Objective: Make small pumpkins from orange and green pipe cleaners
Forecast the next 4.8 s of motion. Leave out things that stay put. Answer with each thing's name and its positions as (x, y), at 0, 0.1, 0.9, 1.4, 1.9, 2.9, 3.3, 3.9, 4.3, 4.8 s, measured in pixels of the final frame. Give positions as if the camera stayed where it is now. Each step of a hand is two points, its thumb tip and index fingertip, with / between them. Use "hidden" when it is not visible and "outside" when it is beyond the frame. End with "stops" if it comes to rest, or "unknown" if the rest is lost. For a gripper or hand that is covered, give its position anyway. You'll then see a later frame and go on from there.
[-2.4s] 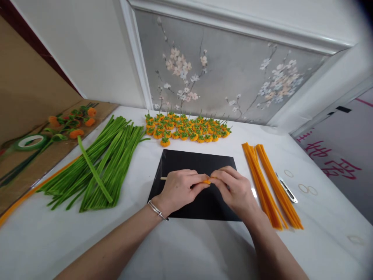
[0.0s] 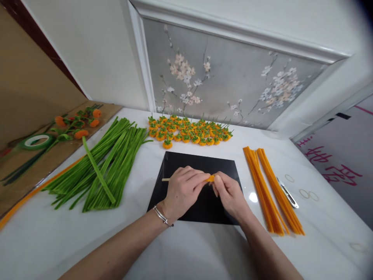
left hand: (206, 179)/(210, 178) (204, 178)/(209, 177) (202, 178)/(204, 174) (203, 180)/(207, 179) (202, 182)/(206, 171) (203, 181)/(204, 181) (197, 178)/(201, 169) (202, 181)/(203, 169) (202, 179)/(204, 178) (202, 179)/(205, 178)
right hand: (215, 176)/(216, 191) (220, 175)/(214, 188) (229, 170)/(226, 173) (220, 174)/(217, 176) (220, 175)/(216, 178) (221, 178)/(215, 179) (226, 175)/(221, 174) (223, 177)/(217, 177) (222, 179)/(216, 178) (221, 179)/(215, 180)

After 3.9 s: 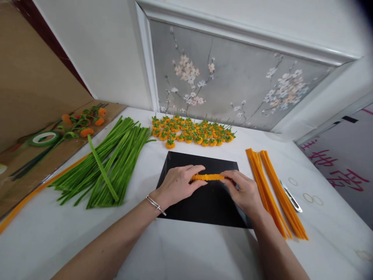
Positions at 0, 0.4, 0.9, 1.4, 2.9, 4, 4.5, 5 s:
coiled orange pipe cleaner: (207, 177) (207, 178) (209, 180) (207, 182) (189, 174) hidden (189, 191) (188, 186)
thin wooden stick: hidden hidden hidden hidden (212, 173) (219, 165) stops
green pipe cleaner: (101, 170) (101, 170) (101, 170) (101, 170) (101, 170) (101, 170) (100, 178) (165, 176)
left hand: (204, 181)/(206, 170) (204, 179)/(206, 179) (204, 180)/(208, 179) (206, 184)/(210, 183) (198, 177)/(197, 179) (197, 192)/(196, 190) (193, 197)/(197, 191) unknown
right hand: (225, 178)/(220, 177) (224, 179)/(219, 179) (223, 180)/(217, 180) (220, 182)/(217, 183) (232, 173)/(227, 173) (160, 187)/(151, 183) (111, 190)/(96, 195) (150, 199)/(114, 200)

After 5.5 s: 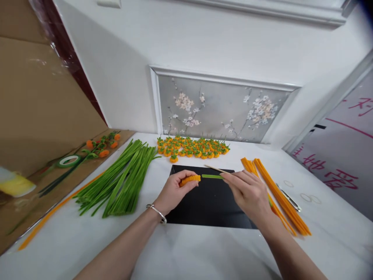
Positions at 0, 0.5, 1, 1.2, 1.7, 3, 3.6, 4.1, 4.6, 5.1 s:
coiled orange pipe cleaner: (191, 180) (194, 185) (200, 190) (201, 187) (202, 190) (204, 194) (210, 189) (208, 191) (207, 191) (210, 190)
green pipe cleaner: (233, 179) (234, 186) (229, 189) (231, 187) (228, 190) stops
left hand: (199, 181)/(198, 179) (201, 187)/(202, 185) (205, 200)/(206, 184) (200, 192)/(202, 185) (200, 192)/(203, 190) (204, 201)/(207, 191) (202, 192)/(206, 186) (203, 193)/(208, 188) (204, 191)/(208, 188) (202, 188)/(205, 186)
right hand: (227, 181)/(221, 177) (224, 186)/(218, 183) (219, 190)/(216, 189) (228, 188)/(219, 184) (228, 191)/(216, 187) (223, 193)/(218, 194) (229, 190)/(224, 189) (225, 194)/(219, 184) (225, 194)/(220, 190) (230, 192)/(222, 187)

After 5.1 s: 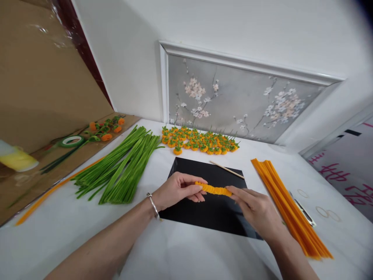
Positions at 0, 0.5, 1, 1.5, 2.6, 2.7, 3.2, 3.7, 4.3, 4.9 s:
coiled orange pipe cleaner: (213, 190) (213, 187) (209, 199) (216, 186) (214, 190) (214, 190) (214, 192) (207, 202) (208, 210) (210, 216)
green pipe cleaner: (233, 194) (234, 194) (229, 203) (237, 194) (231, 195) (231, 196) (229, 197) (228, 199) (222, 201) (223, 200)
left hand: (205, 187)/(208, 184) (205, 186)/(209, 182) (210, 202)/(215, 200) (202, 181)/(209, 174) (209, 186)/(215, 184) (210, 187)/(217, 185) (214, 192)/(220, 185) (205, 193)/(211, 192) (213, 221)/(220, 212) (213, 232)/(222, 220)
right hand: (236, 195)/(227, 188) (236, 194)/(227, 189) (225, 203)/(220, 202) (235, 194)/(230, 191) (226, 194)/(223, 192) (225, 194)/(222, 192) (221, 194)/(219, 192) (224, 198)/(219, 194) (221, 200)/(216, 201) (230, 198)/(222, 202)

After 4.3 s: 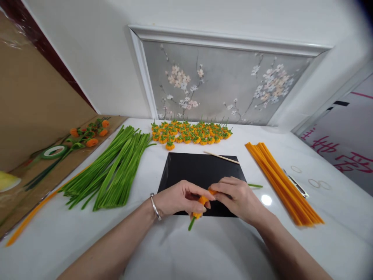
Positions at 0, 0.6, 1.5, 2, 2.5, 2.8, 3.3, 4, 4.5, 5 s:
coiled orange pipe cleaner: (203, 201) (205, 207) (204, 206) (198, 186) (197, 179) (199, 179) (197, 173) (198, 168) (196, 165) (199, 168)
green pipe cleaner: (216, 191) (217, 190) (216, 190) (212, 178) (211, 176) (215, 180) (214, 167) (212, 165) (211, 168) (211, 170)
left hand: (208, 212)/(215, 202) (208, 222)/(217, 209) (208, 219)/(217, 206) (204, 192)/(208, 182) (204, 184)/(205, 174) (204, 185)/(208, 174) (202, 183)/(201, 161) (200, 176)/(200, 160) (194, 171)/(193, 159) (201, 173)/(199, 163)
right hand: (215, 190)/(210, 192) (223, 186)/(217, 192) (228, 183)/(220, 188) (236, 184)/(221, 187) (220, 194)/(210, 191) (222, 189)/(217, 194) (210, 194)/(208, 196) (215, 189)/(210, 192) (213, 190)/(211, 195) (210, 189)/(206, 195)

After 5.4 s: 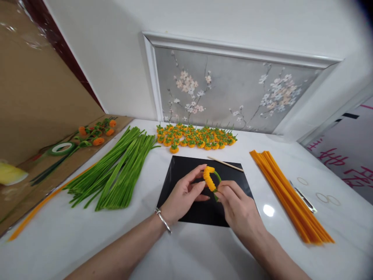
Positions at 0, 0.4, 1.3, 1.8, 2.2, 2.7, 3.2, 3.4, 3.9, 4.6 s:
coiled orange pipe cleaner: (208, 177) (204, 194) (208, 197) (209, 200) (209, 201) (211, 199) (211, 194) (211, 198) (213, 204) (211, 195)
green pipe cleaner: (217, 175) (212, 179) (213, 185) (214, 185) (213, 186) (214, 185) (215, 187) (220, 194) (223, 203) hidden
left hand: (207, 183)/(208, 166) (204, 200)/(213, 187) (208, 201)/(212, 198) (213, 207)/(215, 202) (213, 207)/(218, 201) (211, 202)/(212, 201) (211, 197)/(211, 196) (216, 206)/(216, 195) (218, 209)/(220, 213) (212, 199)/(214, 196)
right hand: (220, 192)/(215, 194) (224, 203)/(220, 210) (226, 204)/(223, 205) (229, 204)/(226, 203) (226, 206)/(220, 202) (231, 201)/(227, 196) (231, 202)/(226, 196) (235, 198)/(231, 199) (233, 202)/(226, 207) (245, 198)/(223, 198)

